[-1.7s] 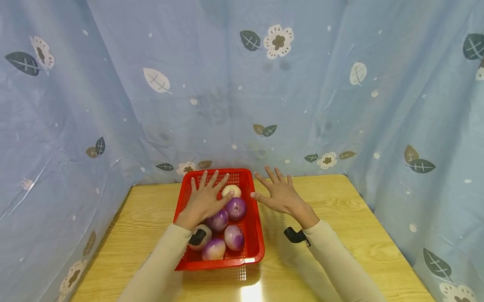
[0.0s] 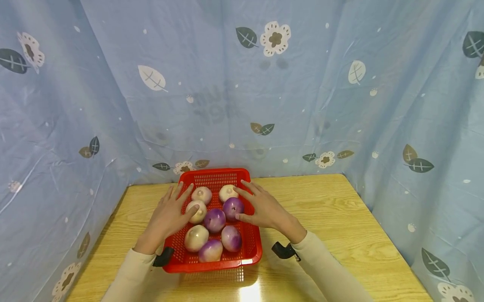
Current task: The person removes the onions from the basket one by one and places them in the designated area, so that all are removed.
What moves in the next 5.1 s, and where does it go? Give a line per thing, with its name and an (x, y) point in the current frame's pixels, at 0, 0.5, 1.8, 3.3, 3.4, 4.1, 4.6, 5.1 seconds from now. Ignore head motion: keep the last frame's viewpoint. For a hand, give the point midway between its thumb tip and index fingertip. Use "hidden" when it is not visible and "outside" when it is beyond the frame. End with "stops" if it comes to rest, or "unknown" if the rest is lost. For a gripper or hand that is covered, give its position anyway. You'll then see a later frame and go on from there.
pale purple and white onion: (231, 239) (231, 239) (230, 239) (229, 234) (229, 232) (238, 209) (251, 194) (266, 192)
left hand: (195, 197) (182, 202) (174, 222) stops
right hand: (235, 203) (231, 214) (223, 235) (224, 236) (224, 234) (236, 210) (251, 194) (266, 190)

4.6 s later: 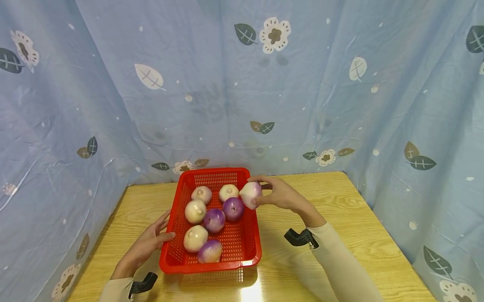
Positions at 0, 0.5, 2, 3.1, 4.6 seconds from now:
pale purple and white onion: (252, 195) (267, 192) (274, 194) (269, 195) (268, 196)
right hand: (251, 194) (267, 190) (276, 192) (276, 195) (285, 181)

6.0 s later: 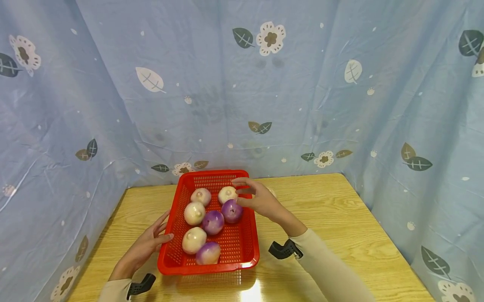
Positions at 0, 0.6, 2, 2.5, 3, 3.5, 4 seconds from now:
right hand: (234, 193) (216, 209) (209, 219) (208, 225) (208, 227) (209, 225) (211, 222)

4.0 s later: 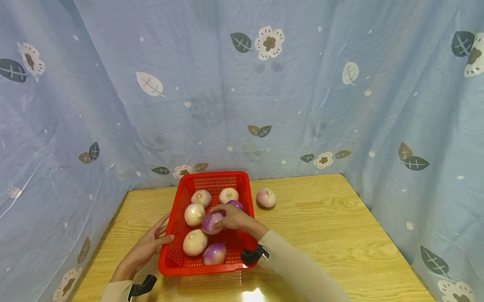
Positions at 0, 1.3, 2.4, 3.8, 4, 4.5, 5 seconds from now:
purple onion: (213, 223) (223, 211) (247, 199) (279, 192) (282, 191) (286, 192) (288, 195)
right hand: (211, 223) (223, 211) (249, 199) (284, 193) (286, 193) (290, 193) (291, 195)

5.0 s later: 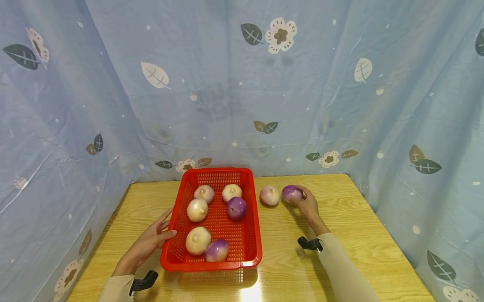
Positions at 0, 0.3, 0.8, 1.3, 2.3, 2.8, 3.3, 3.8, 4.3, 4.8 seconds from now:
right hand: (295, 194) (295, 194) (296, 194) (300, 193) (284, 181) (267, 183) (248, 189) (229, 197) (213, 204) (208, 208)

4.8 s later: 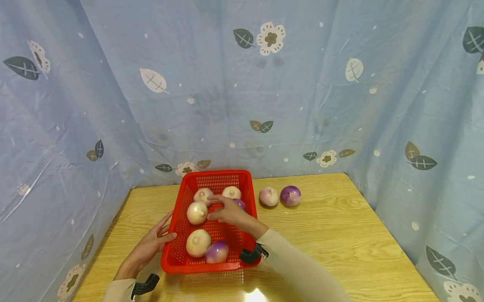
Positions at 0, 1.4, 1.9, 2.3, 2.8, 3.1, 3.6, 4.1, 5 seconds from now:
white onion: (197, 213) (197, 213) (197, 213) (196, 213) (196, 212) (195, 207) (193, 203) (199, 204) (225, 195)
right hand: (206, 209) (200, 208) (199, 211) (198, 211) (197, 209) (196, 204) (193, 200) (199, 199) (227, 191)

